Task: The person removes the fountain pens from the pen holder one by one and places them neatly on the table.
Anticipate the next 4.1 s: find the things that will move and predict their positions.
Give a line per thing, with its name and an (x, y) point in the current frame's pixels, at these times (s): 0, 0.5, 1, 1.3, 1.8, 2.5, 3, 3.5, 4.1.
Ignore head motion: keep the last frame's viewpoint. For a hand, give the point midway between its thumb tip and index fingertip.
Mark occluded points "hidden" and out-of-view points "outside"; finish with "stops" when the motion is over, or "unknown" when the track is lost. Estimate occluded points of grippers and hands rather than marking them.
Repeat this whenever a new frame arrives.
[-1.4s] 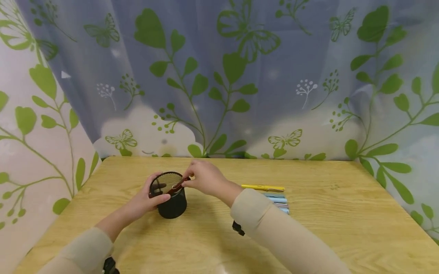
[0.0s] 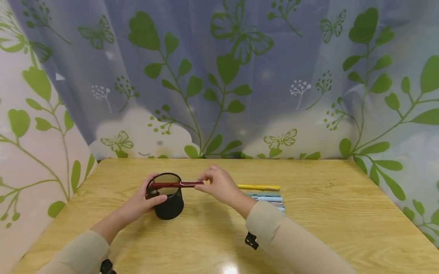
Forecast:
dark red fountain pen: (178, 184) (185, 185) (200, 186) (211, 185) (237, 185) (255, 197) (260, 210) stops
right hand: (197, 182) (206, 182) (219, 183) (230, 183) (254, 185) (270, 195) (275, 206) (277, 208) (278, 213)

